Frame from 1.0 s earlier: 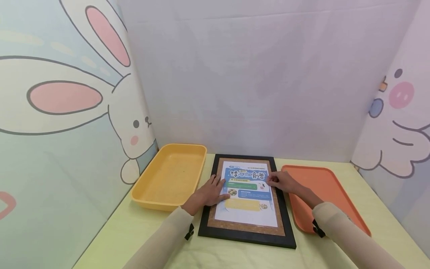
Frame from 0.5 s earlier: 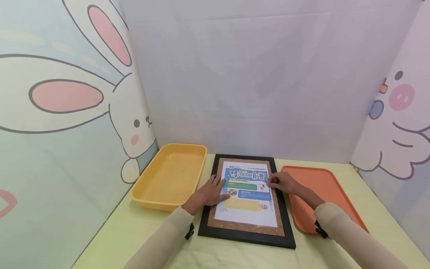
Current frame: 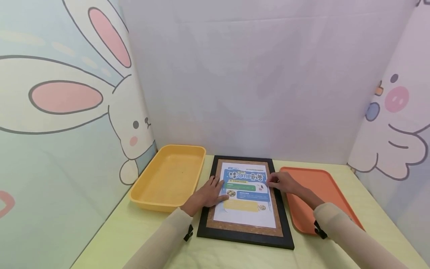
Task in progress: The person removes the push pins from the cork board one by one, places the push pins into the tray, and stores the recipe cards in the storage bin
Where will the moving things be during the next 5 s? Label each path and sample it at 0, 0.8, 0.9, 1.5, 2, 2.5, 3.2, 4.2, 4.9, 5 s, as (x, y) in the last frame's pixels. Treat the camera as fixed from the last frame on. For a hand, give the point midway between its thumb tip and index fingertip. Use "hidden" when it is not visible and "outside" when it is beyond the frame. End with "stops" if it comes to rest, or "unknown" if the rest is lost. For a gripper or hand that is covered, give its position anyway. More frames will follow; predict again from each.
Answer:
small push pin: (267, 183) (272, 180) (274, 180) (283, 181) (287, 183) (288, 183) (287, 181) hidden hidden hidden
right hand: (269, 186) (276, 183) (277, 183) (286, 184) (291, 187) (292, 186) (290, 185) (274, 188) (269, 192) (269, 192)

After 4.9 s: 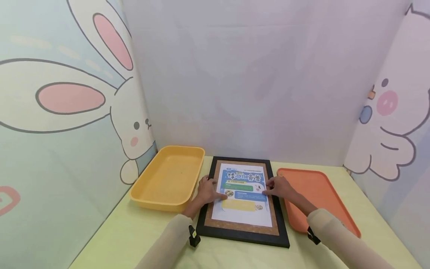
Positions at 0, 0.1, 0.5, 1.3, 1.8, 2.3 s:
colorful printed recipe card: (242, 194) (242, 194) (242, 191) (230, 178) (198, 165) (178, 168)
left hand: (221, 190) (221, 190) (219, 182) (207, 165) (174, 156) (154, 160)

